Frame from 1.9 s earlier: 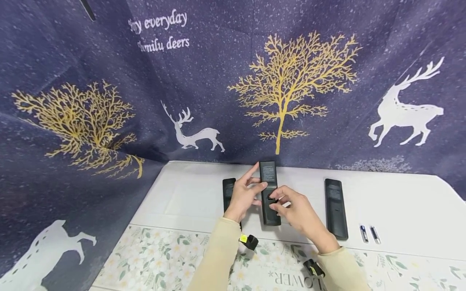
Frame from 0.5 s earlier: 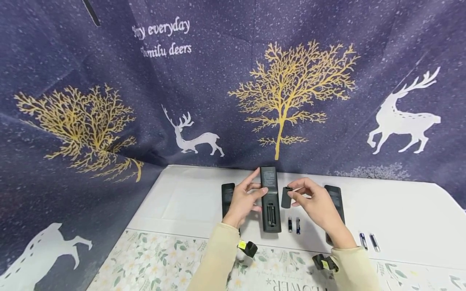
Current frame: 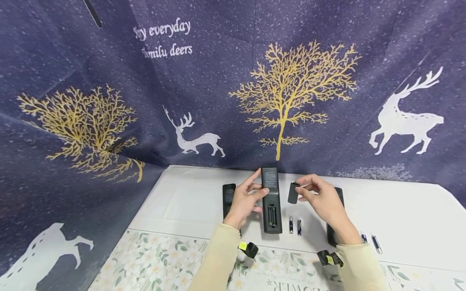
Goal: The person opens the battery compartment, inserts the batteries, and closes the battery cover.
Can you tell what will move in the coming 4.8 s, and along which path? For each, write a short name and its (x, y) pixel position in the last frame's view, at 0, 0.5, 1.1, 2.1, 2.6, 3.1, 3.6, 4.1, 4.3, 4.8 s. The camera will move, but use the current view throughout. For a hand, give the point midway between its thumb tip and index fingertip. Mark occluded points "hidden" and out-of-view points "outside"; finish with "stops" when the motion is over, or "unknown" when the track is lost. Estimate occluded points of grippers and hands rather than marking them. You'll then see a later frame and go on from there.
black battery cover: (293, 193) (298, 195) (299, 201) (301, 206) (302, 207) (303, 209) stops
right hand: (296, 187) (302, 189) (303, 196) (304, 200) (305, 201) (306, 202) (308, 194) (302, 195) (301, 197) (299, 200)

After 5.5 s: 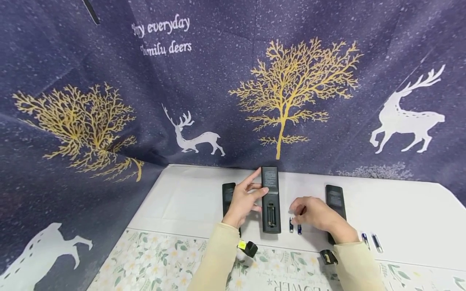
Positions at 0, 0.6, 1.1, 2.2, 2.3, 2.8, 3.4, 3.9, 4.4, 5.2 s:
blue and silver battery: (291, 225) (291, 223) (291, 224) (286, 202) (285, 203) (276, 208) (270, 214) stops
right hand: (291, 219) (290, 227) (291, 225) (287, 201) (286, 201) (277, 206) (271, 210) (273, 194) (274, 187) (274, 187)

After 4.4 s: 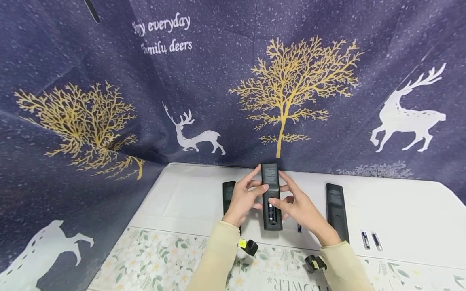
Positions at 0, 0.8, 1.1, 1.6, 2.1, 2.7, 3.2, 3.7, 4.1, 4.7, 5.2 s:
blue and silver battery: (299, 228) (299, 228) (299, 228) (299, 228) (299, 228) (299, 228) (299, 228) (301, 221) (300, 219) (298, 213) (290, 204)
right hand: (274, 185) (274, 186) (274, 185) (273, 185) (274, 185) (283, 188) (299, 214) (300, 226) (302, 225) (300, 220) (289, 210)

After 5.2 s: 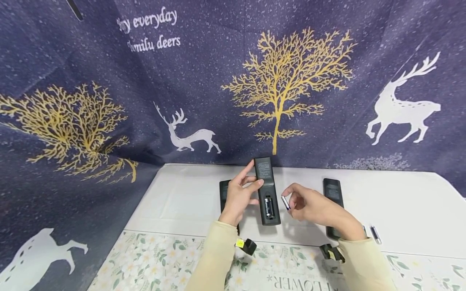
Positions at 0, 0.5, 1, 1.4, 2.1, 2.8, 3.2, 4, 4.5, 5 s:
blue and silver battery: (285, 203) (279, 204) (278, 209) (277, 210) (274, 210) (271, 210) (271, 209) (272, 207) (273, 204) (274, 203)
right hand: (286, 208) (281, 208) (280, 212) (281, 216) (275, 211) (272, 218) (273, 202) (275, 193) stops

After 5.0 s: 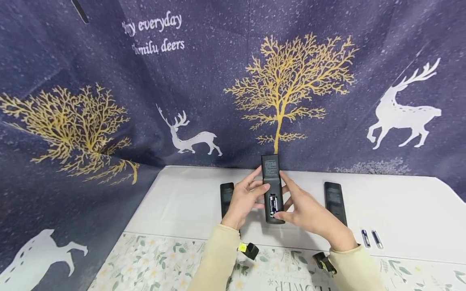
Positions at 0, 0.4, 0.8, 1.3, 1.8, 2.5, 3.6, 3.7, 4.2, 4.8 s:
black battery cover: hidden hidden hidden (301, 205) (301, 204) (298, 206) (297, 201) (296, 198) (292, 191) (285, 194)
right hand: (278, 193) (278, 192) (278, 193) (299, 181) (300, 197) (299, 204) (297, 194) (296, 191) (293, 185) (286, 189)

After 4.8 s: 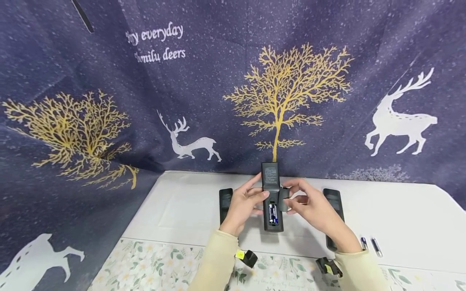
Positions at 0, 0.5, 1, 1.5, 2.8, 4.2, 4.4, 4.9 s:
black battery cover: (283, 200) (283, 200) (275, 208) (274, 213) stops
blue and silver battery: (275, 213) (275, 213) (276, 223) hidden hidden hidden hidden hidden
right hand: (284, 195) (282, 195) (275, 205) (274, 209) (275, 206) (278, 188) stops

